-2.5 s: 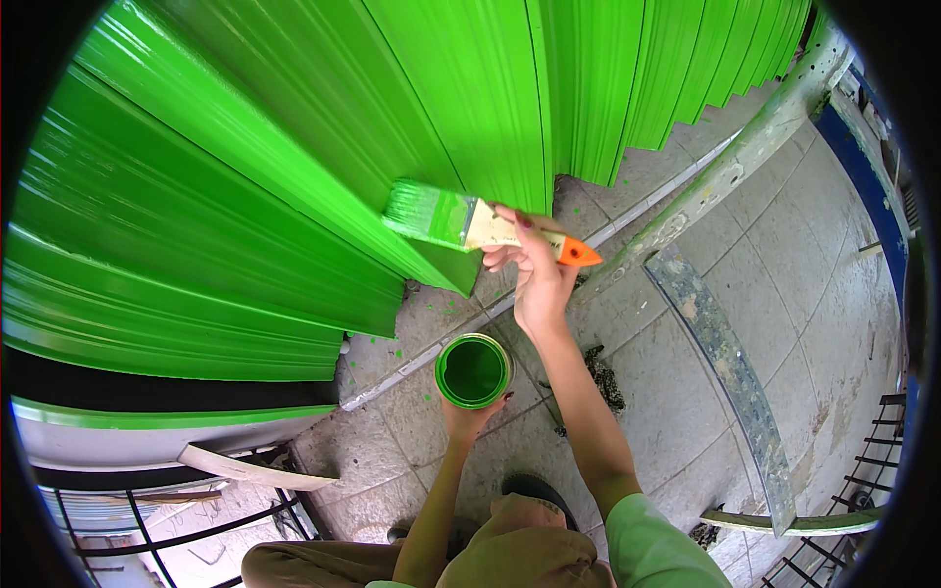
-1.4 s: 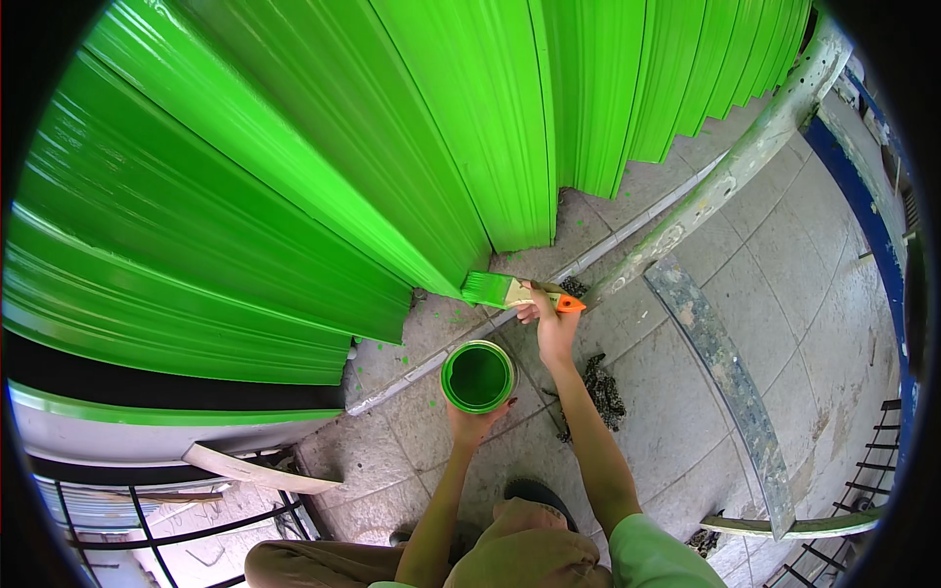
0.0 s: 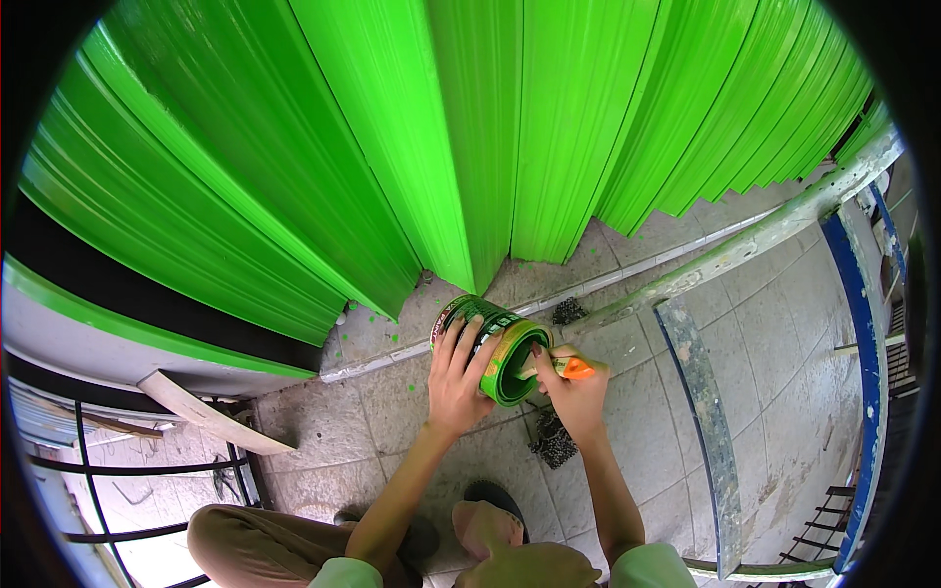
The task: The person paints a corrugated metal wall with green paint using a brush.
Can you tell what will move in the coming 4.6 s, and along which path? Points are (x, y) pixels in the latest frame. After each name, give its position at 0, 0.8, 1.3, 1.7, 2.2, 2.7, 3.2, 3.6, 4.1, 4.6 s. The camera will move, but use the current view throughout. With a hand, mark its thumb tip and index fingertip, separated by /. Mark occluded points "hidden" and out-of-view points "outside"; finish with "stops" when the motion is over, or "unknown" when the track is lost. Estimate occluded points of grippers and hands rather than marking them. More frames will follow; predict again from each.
paintbrush with orange-tipped handle: (541, 369) (530, 379) (513, 378) (502, 376) (533, 336) (522, 289) (524, 287) (530, 283) (529, 273) (534, 254)
can of green paint: (493, 350) (478, 366) (465, 366) (457, 368) stops
left hand: (495, 378)/(498, 330) (496, 396)/(455, 342) (492, 398)/(443, 342) (478, 396)/(455, 365) (483, 402)/(444, 356) stops
right hand: (538, 354)/(545, 364) (535, 405)/(531, 382) (529, 395)/(523, 385) (518, 377)/(509, 380) (549, 337)/(541, 326) (531, 288)/(530, 273) (532, 282)/(531, 273) (534, 278)/(534, 270) (536, 268)/(534, 260) (541, 250)/(538, 239)

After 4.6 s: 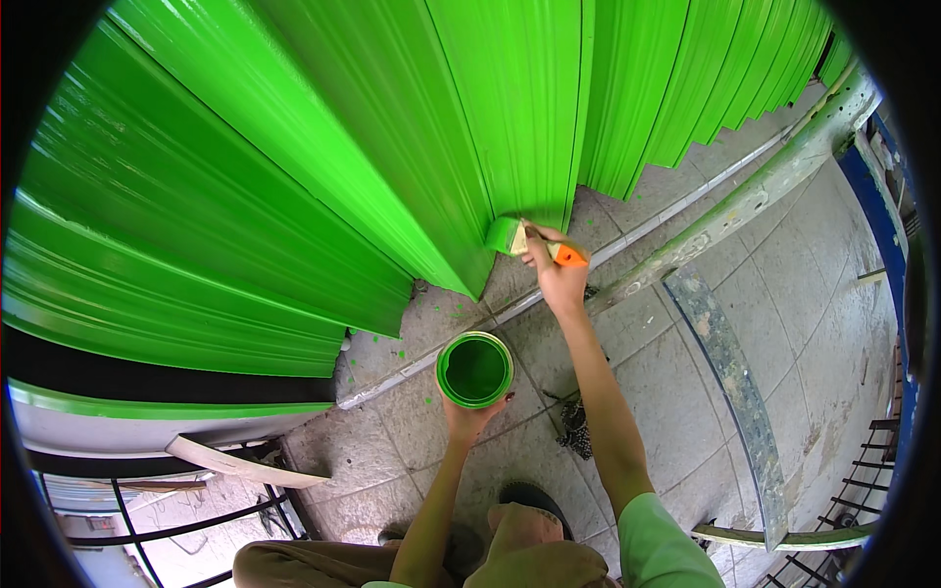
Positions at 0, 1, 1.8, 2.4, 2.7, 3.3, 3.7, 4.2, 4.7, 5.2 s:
paintbrush with orange-tipped handle: (525, 241) (544, 238) (535, 265) (521, 276) (525, 287) (528, 297) (524, 295) (526, 293) (524, 240) (513, 246)
right hand: (531, 235)/(527, 223) (565, 240)/(554, 222) (541, 256)/(537, 249) (532, 273)/(528, 263) (532, 280)/(528, 271) (534, 291)/(530, 281) (530, 292)/(526, 281) (534, 287)/(530, 276) (559, 243)/(540, 220) (532, 242)/(522, 230)

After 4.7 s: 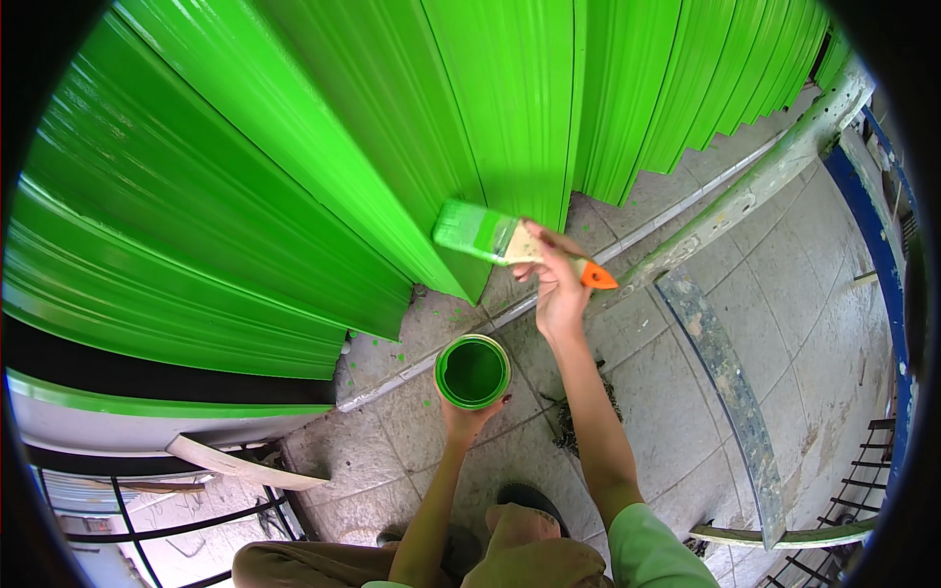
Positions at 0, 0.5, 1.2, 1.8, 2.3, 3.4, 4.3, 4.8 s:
paintbrush with orange-tipped handle: (519, 244) (509, 250) (513, 245) (541, 369) (532, 367) (523, 389) (517, 385) (526, 385)
can of green paint: (472, 372) (468, 372) (470, 372) (503, 368) (498, 367) (489, 370) (475, 372) (472, 373)
left hand: (499, 397)/(470, 371) (500, 401)/(457, 366) (499, 401)/(454, 364) (518, 393)/(480, 344) (513, 392)/(484, 339) (517, 397)/(459, 352) (506, 403)/(465, 369) (506, 401)/(465, 366)
right hand: (553, 247)/(535, 224) (528, 246)/(518, 235) (526, 239)/(517, 230) (545, 352)/(551, 364) (519, 358)/(530, 361) (534, 408)/(519, 384) (530, 407)/(522, 386) (534, 389)/(530, 386)

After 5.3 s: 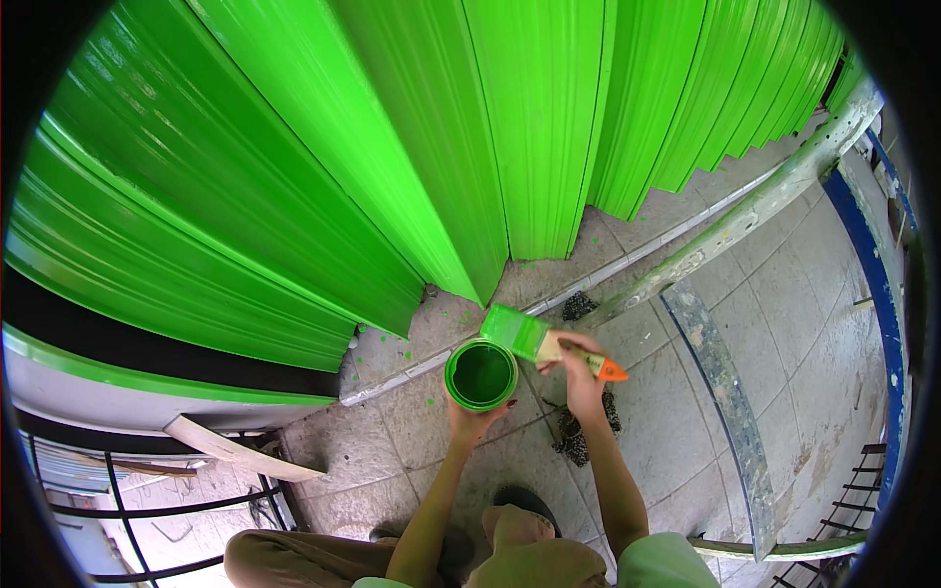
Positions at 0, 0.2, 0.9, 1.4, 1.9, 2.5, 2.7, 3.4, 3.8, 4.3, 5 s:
paintbrush with orange-tipped handle: (548, 344) (548, 292) (529, 280) (534, 216) (530, 285) (546, 266) (538, 273) (539, 273) (553, 171) (549, 249) (549, 256)
left hand: (506, 406)/(467, 371) (508, 404)/(473, 373) (504, 401)/(481, 378) (504, 405)/(470, 374) (507, 399)/(487, 378) (506, 401)/(484, 377) (504, 403)/(478, 376) (505, 406)/(470, 373) (504, 406)/(470, 375) (505, 406)/(472, 375) (503, 398)/(484, 376)
right hand: (559, 347)/(547, 330) (566, 292)/(554, 281) (549, 278)/(534, 266) (564, 216)/(541, 198) (543, 274)/(534, 269) (559, 260)/(549, 252) (546, 261)/(538, 256) (552, 263)/(546, 259) (571, 175)/(556, 162) (554, 236)/(544, 232) (560, 235)/(551, 228)

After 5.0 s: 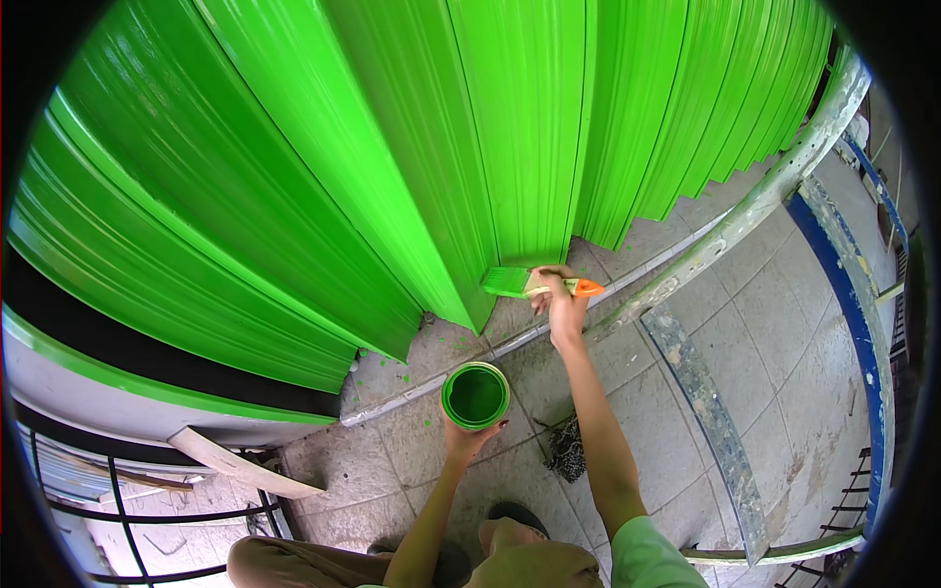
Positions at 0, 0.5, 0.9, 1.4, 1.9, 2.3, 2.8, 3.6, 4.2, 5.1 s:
paintbrush with orange-tipped handle: (537, 284) (539, 114) (544, 330) (536, 385) (549, 387) (552, 385) (544, 403) (528, 405) (532, 313) (519, 275)
can of green paint: (475, 395) (473, 395) (478, 394) (506, 389) (512, 389) (512, 390) (510, 391) (474, 397) (468, 396) (476, 394)
left hand: (496, 419)/(477, 398) (498, 425)/(464, 392) (502, 419)/(467, 387) (518, 418)/(479, 366) (526, 416)/(502, 363) unknown
right hand: (547, 265)/(538, 258) (572, 115)/(552, 101) (553, 316)/(545, 315) (530, 367)/(543, 378) (542, 380)/(547, 381) (547, 378)/(551, 378) (542, 410)/(544, 394) (538, 405)/(528, 401) (555, 328)/(537, 315) (542, 273)/(525, 267)

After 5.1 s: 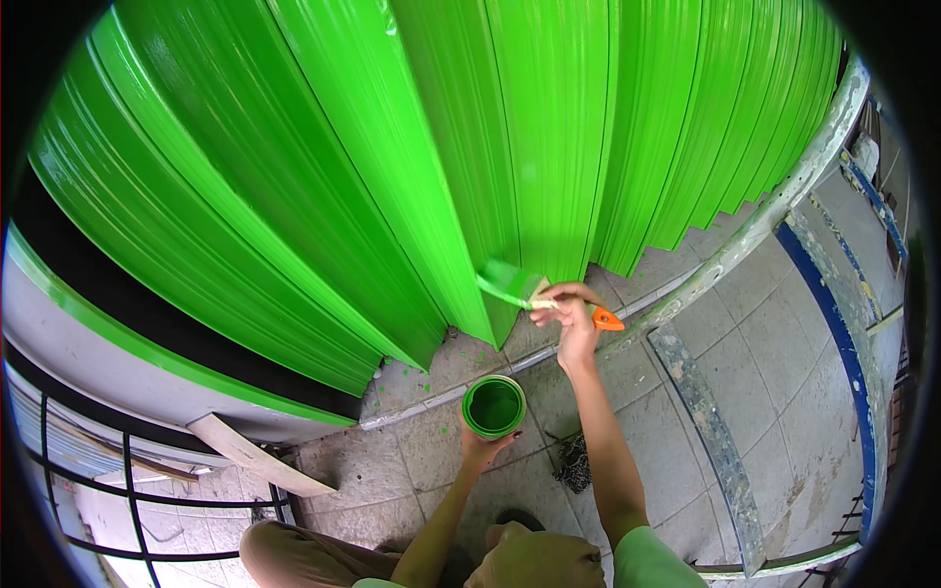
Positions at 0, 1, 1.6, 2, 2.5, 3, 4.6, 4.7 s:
paintbrush with orange-tipped handle: (543, 295) (545, 215) (571, 265) (576, 102) (535, 202) (537, 106) (565, 360) (570, 369)
right hand: (562, 295)/(548, 289) (566, 204)/(552, 206) (576, 250)/(564, 253) (610, 124)/(589, 115) (546, 230)/(538, 219) (539, 130)/(534, 123) (570, 352)/(564, 352) (572, 358)/(566, 359)

